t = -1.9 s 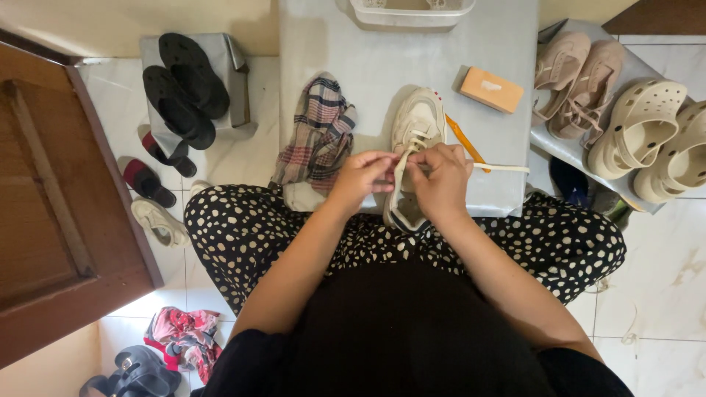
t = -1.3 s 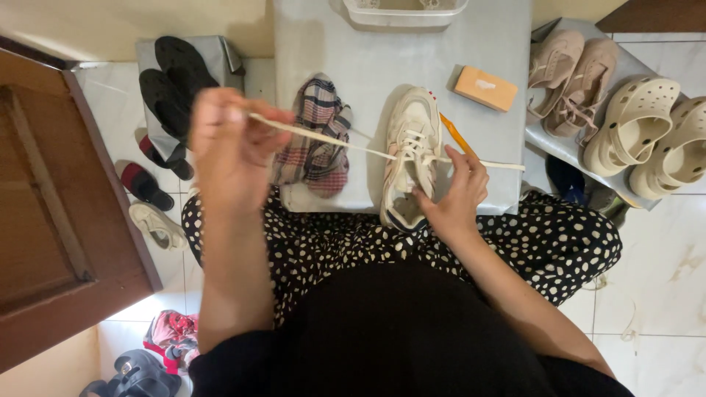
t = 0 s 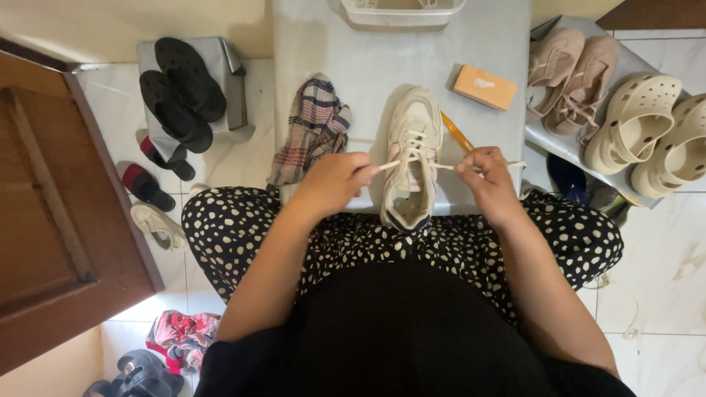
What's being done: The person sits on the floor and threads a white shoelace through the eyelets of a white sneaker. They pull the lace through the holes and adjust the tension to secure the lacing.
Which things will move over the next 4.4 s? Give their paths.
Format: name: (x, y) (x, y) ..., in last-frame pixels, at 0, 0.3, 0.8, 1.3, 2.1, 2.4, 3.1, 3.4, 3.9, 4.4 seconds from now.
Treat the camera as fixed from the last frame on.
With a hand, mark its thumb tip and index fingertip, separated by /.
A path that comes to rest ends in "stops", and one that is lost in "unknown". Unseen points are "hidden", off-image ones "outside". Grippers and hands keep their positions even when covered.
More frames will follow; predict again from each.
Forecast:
white shoelace: (411, 154) (414, 154) (466, 167) (471, 169) (420, 157) stops
left hand: (374, 172)/(364, 186) (349, 203)/(328, 218) (448, 190)/(444, 190) (450, 177)/(462, 149) (408, 179)/(408, 171) (414, 176)/(408, 171) (418, 175)/(415, 171) (417, 175)/(415, 170) (415, 179)/(415, 175) (422, 179)/(418, 174)
right hand: (459, 170)/(463, 177) (475, 170)/(482, 175) (485, 168)/(489, 150) (450, 174)/(452, 168) (434, 158)/(444, 156) (439, 165)/(443, 160) (438, 161)/(444, 156) (438, 164)/(443, 158) (432, 167)/(440, 159) (430, 170)/(438, 164)

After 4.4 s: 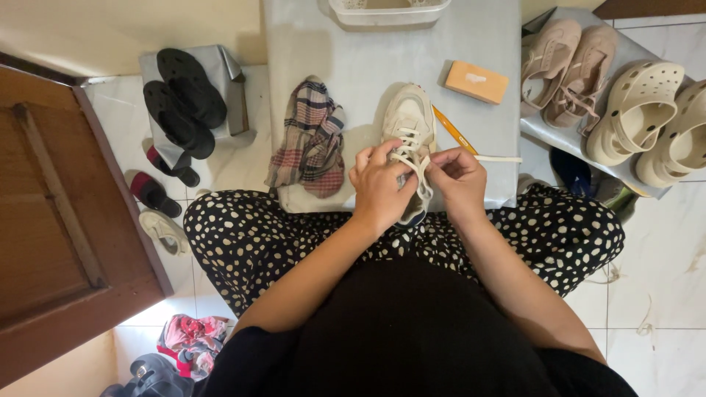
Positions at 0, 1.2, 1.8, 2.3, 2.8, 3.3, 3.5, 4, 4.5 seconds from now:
white shoelace: (415, 158) (417, 160) (416, 160) (411, 160) (409, 177) (400, 175) (403, 163) (404, 154) (400, 153)
left hand: (417, 178)/(414, 173) (416, 178)/(414, 173) (412, 177)/(413, 172) (405, 186)/(402, 186) (405, 296)/(403, 293) (411, 281)/(401, 279) (400, 227)/(391, 227) (402, 168)/(401, 163) (399, 183)/(393, 179)
right hand: (426, 168)/(433, 163) (426, 166)/(430, 160) (421, 170)/(423, 162) (424, 188)/(422, 155) (416, 198)/(427, 152) (418, 184)/(420, 150) (419, 170)/(415, 147) (408, 173)/(413, 166) (408, 186)/(418, 163)

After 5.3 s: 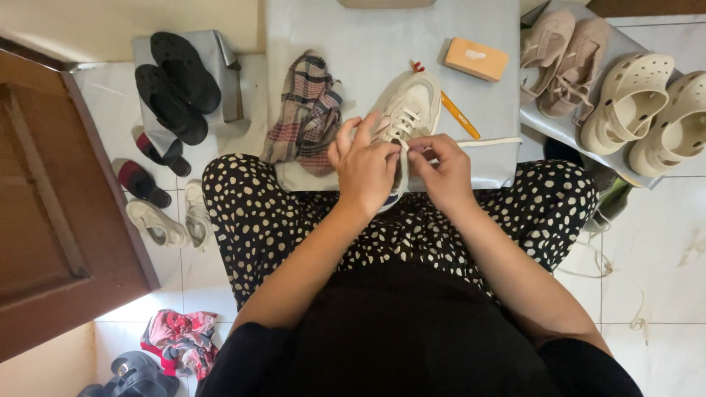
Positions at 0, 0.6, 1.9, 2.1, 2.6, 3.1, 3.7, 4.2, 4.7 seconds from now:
left hand: (398, 156)/(398, 151) (394, 157)/(400, 150) (401, 146)/(395, 144) (403, 147)/(397, 144) (394, 160)/(397, 157) (393, 177)/(393, 173) (395, 188)/(391, 183) (394, 193)/(389, 192) (395, 177)/(389, 159)
right hand: (410, 156)/(411, 149) (409, 155)/(417, 154) (410, 153)/(406, 149) (408, 152)/(411, 151) (398, 157)/(407, 167) (414, 155)/(409, 147) (406, 164)/(403, 148) (418, 162)/(423, 155) (413, 166)/(415, 151)

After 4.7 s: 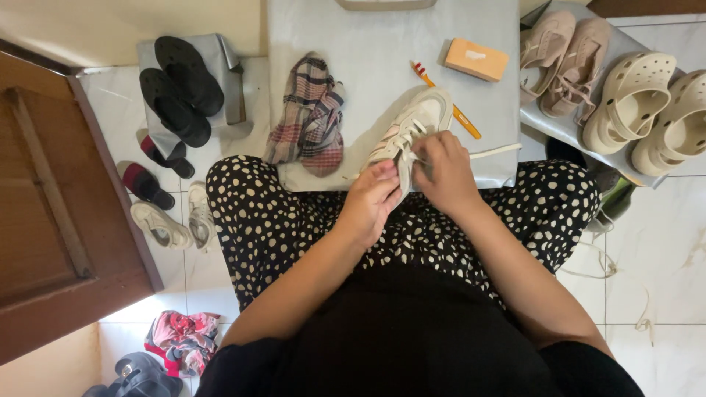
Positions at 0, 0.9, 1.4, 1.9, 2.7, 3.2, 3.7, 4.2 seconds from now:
white shoelace: (411, 139) (435, 158) (463, 162) (483, 166) (419, 160) (420, 157) (420, 160) (409, 146)
left hand: (397, 178)/(391, 160) (376, 177)/(376, 163) (374, 174)/(383, 166) (384, 155)/(393, 156) (394, 167)/(391, 167) (399, 179)/(399, 160) (405, 187)/(402, 160) (398, 190)/(397, 160)
right hand: (415, 166)/(417, 151) (543, 184)/(544, 175) unknown

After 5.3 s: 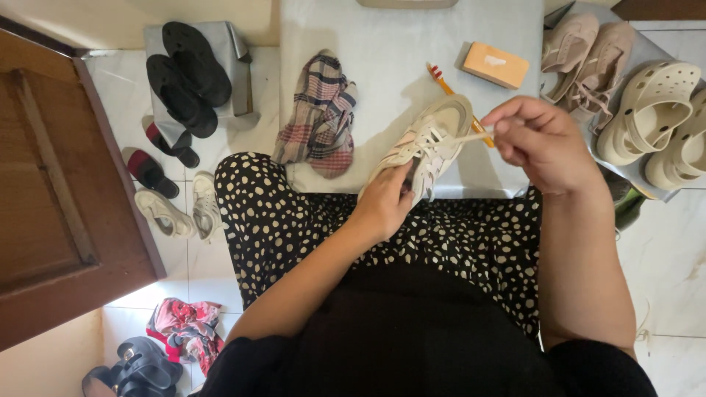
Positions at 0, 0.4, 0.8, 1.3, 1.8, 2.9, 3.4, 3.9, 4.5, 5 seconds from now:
white shoelace: (439, 144) (421, 163) (425, 155) (425, 155) (434, 157) (419, 147) (418, 150) (440, 161) (458, 163) (426, 147)
left hand: (410, 194)/(409, 161) (415, 159)/(413, 147) (406, 149)/(408, 124) (400, 161)/(409, 145) (403, 151)/(403, 150) (335, 110)/(344, 94) (404, 166)/(404, 155) (397, 156)/(396, 150) (397, 157)/(398, 151) (404, 158)/(402, 150)
right hand: (497, 128)/(488, 123) (450, 194)/(427, 168) (443, 177)/(444, 166) (431, 189)/(437, 185) (507, 165)/(501, 157) (577, 180)/(581, 158) (421, 181)/(434, 172) (533, 179)/(522, 172) (650, 182)/(646, 180) (455, 154)/(442, 148)

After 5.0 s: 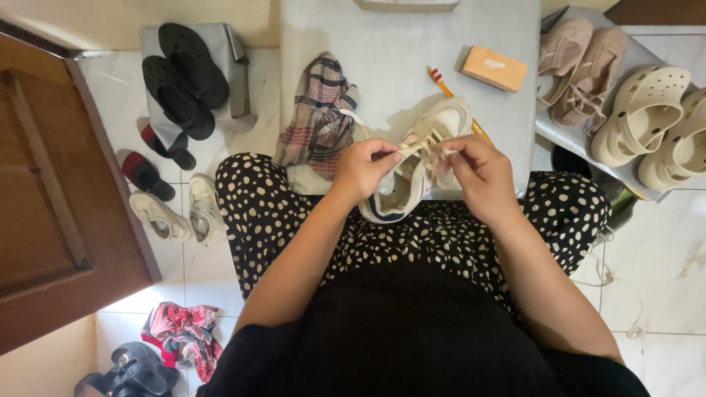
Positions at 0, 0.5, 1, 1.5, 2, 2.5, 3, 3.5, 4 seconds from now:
white shoelace: (422, 150) (417, 151) (418, 148) (410, 153) (389, 157) (375, 162) (393, 154) (399, 154) (401, 148)
left hand: (400, 160)/(398, 153) (399, 160)/(398, 154) (397, 157)/(399, 154) (390, 154)/(392, 151) (274, 136)/(281, 138) (181, 146)/(183, 149) (306, 149)/(304, 143) (376, 152)/(369, 151) (385, 154)/(381, 149)
right hand: (450, 157)/(438, 151) (415, 168)/(412, 168) (411, 167)/(410, 170) (400, 174)/(419, 153) (407, 181)/(436, 149) (409, 181)/(434, 154) (403, 183)/(424, 165) (403, 185)/(422, 172) (406, 186)/(421, 173)

